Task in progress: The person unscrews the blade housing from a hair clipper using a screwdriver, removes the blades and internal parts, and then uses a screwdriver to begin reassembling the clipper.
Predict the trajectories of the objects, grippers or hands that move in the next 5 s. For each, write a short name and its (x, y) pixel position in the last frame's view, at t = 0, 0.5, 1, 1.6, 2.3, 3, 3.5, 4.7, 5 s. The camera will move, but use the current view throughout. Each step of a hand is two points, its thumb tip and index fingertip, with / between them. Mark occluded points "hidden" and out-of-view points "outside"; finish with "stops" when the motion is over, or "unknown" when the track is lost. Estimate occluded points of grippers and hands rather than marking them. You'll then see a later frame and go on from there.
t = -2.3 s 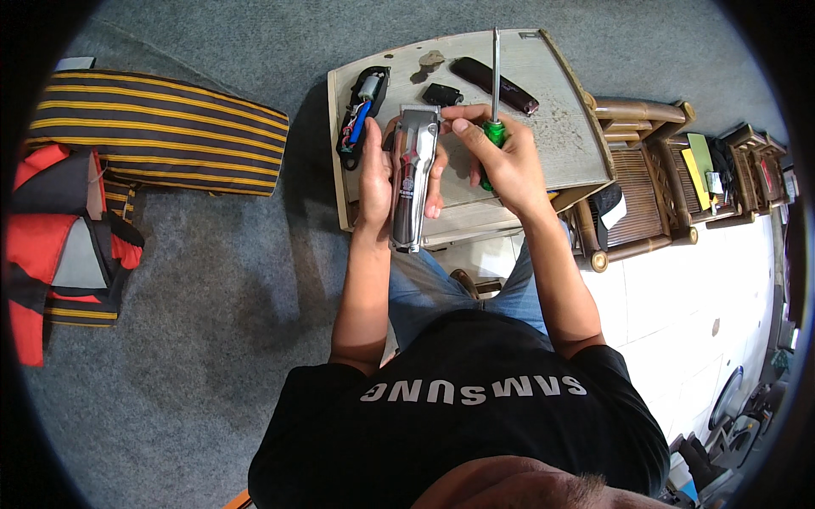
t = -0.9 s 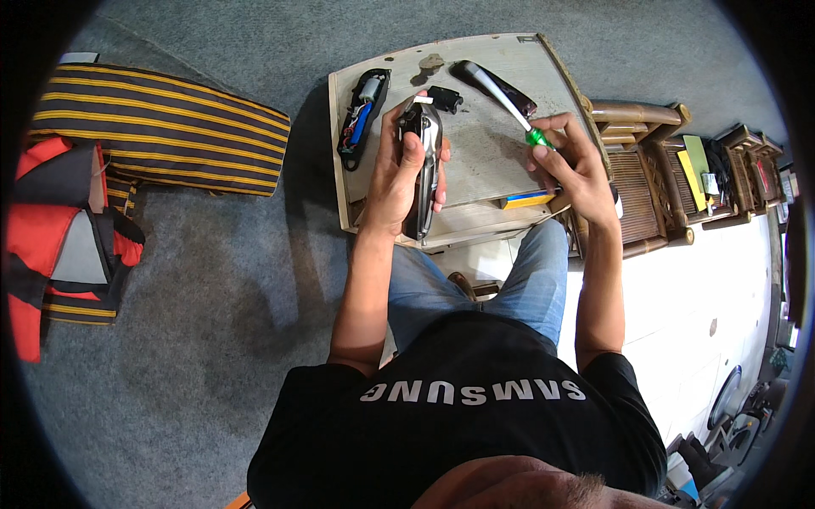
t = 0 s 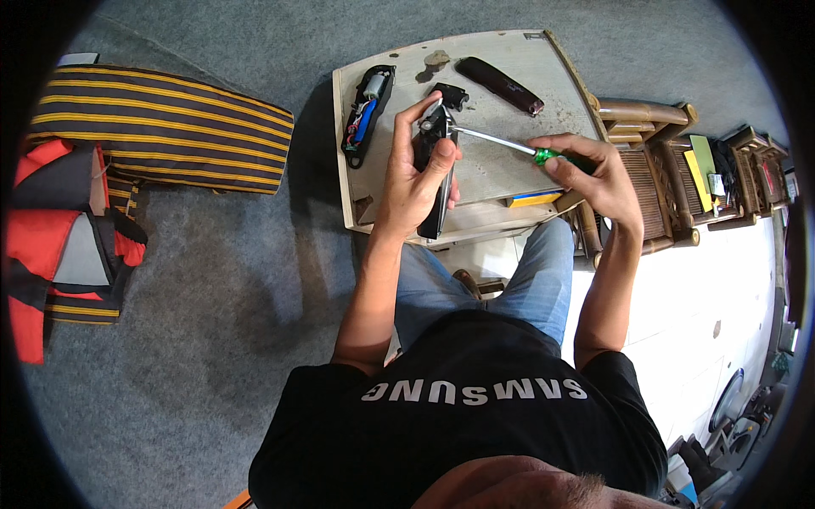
silver and black hair clipper: (436, 172) (440, 175) (443, 177) (442, 177) (408, 169) (410, 169) (422, 173) (402, 161) (401, 163)
green-handled screwdriver: (528, 150) (538, 163) (539, 172) (540, 180) (518, 161) (513, 159) (529, 155) (487, 103) (490, 109)
left hand: (447, 142)/(435, 97) (460, 150)/(448, 103) (462, 153)/(452, 104) (465, 157)/(458, 108) (368, 120)/(424, 98) (370, 121)/(424, 97) (399, 127)/(435, 101) (388, 120)/(407, 132) (385, 119)/(420, 108)
right hand: (546, 166)/(534, 147) (546, 184)/(554, 164) (549, 182)/(566, 173) (556, 182)/(559, 193) (535, 186)/(544, 163) (531, 184)/(539, 164) (548, 176)/(552, 159) (509, 138)/(506, 111) (512, 139)/(504, 113)

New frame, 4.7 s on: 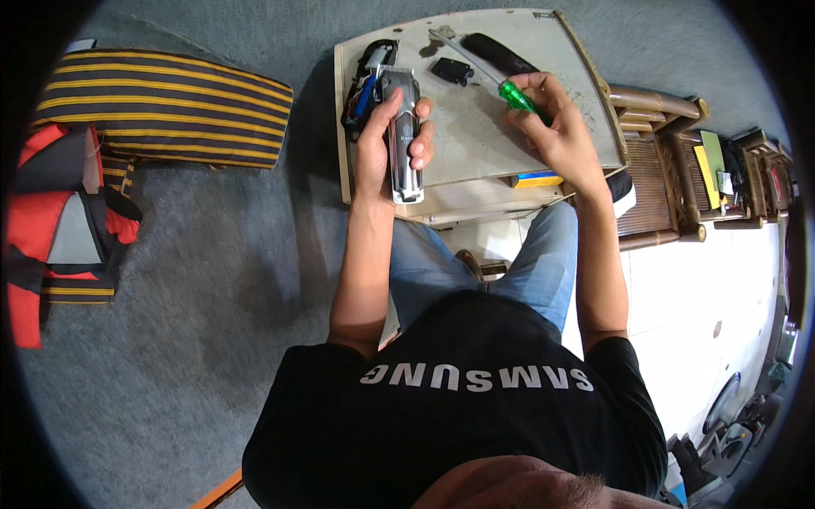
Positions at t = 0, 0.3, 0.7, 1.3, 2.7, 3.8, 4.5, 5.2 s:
green-handled screwdriver: (494, 79) (497, 85) (495, 84) (492, 90) stops
left hand: (390, 92)/(410, 104) (387, 91)/(424, 81) (392, 94)/(426, 81) (405, 99)/(438, 86) (414, 103)/(443, 90) (415, 104)/(441, 83) (414, 103)/(442, 89) (415, 103)/(440, 95)

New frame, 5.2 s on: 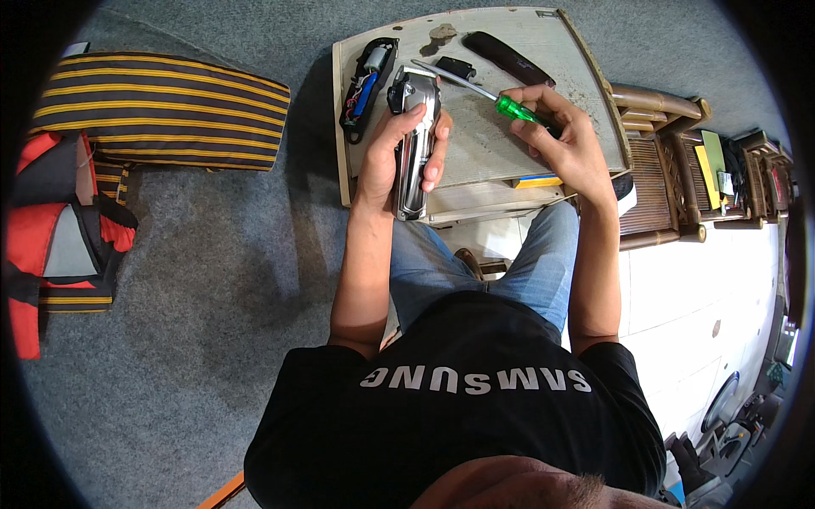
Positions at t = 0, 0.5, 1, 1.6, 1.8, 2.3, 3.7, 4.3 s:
silver and black hair clipper: (414, 143) (413, 140) (419, 139) (419, 136) (418, 136) (419, 134) (416, 122) (419, 123)
left hand: (415, 104)/(441, 96) (389, 95)/(438, 93) (373, 90)/(437, 104) (375, 87)/(439, 98) (375, 89)/(437, 90) (382, 89)/(435, 84) (418, 107)/(418, 94) (426, 117)/(422, 97)
right hand: (517, 126)/(508, 99) (515, 128)/(508, 103) (515, 127)/(508, 102) (523, 119)/(510, 97) (526, 112)/(512, 92) (526, 121)/(510, 97) stops

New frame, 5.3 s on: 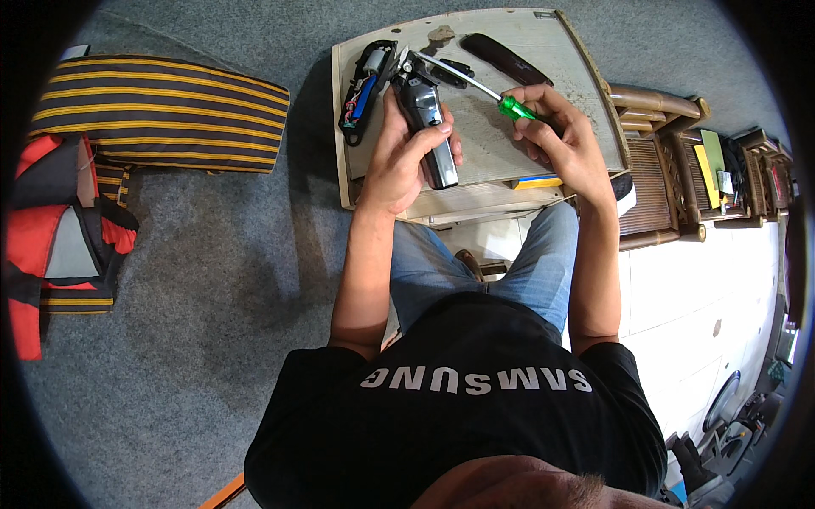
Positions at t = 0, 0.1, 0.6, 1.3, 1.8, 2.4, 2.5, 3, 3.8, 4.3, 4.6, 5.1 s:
silver and black hair clipper: (428, 121) (426, 121) (428, 119) (439, 119) (423, 132) (417, 139) (414, 139) (415, 141) (412, 137) stops
green-handled screwdriver: (493, 94) (493, 94) (512, 90) (514, 89) (535, 90) (529, 91) stops
left hand: (447, 127)/(426, 90) (446, 127)/(425, 85) (428, 121)/(422, 88) (452, 125)/(444, 91) (411, 105)/(448, 98) (369, 96)/(455, 101) (363, 96)/(452, 99) (377, 94)/(457, 105) (369, 107)/(446, 93) (380, 106)/(439, 91) (372, 101)/(441, 95) (364, 105)/(442, 92)
right hand: (527, 125)/(509, 101) (526, 125)/(510, 101) (526, 120)/(515, 102) (517, 118)/(517, 107) (522, 120)/(531, 100) (519, 123)/(527, 105) stops

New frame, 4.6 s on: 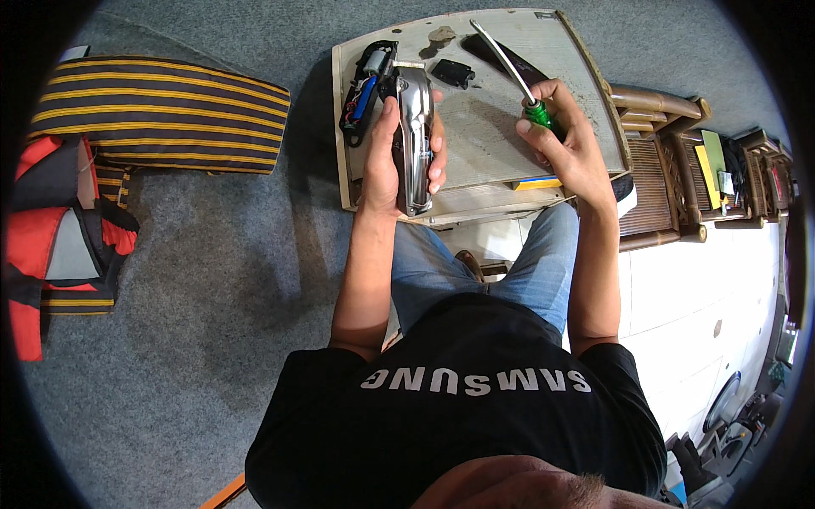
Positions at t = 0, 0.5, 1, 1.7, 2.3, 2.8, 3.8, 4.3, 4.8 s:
left hand: (372, 102)/(442, 96) (365, 105)/(443, 93) (390, 111)/(444, 93) (396, 100)/(448, 98) (373, 104)/(447, 94) (387, 110)/(449, 109) (404, 111)/(446, 94) (407, 113)/(450, 95) (413, 113)/(452, 96)

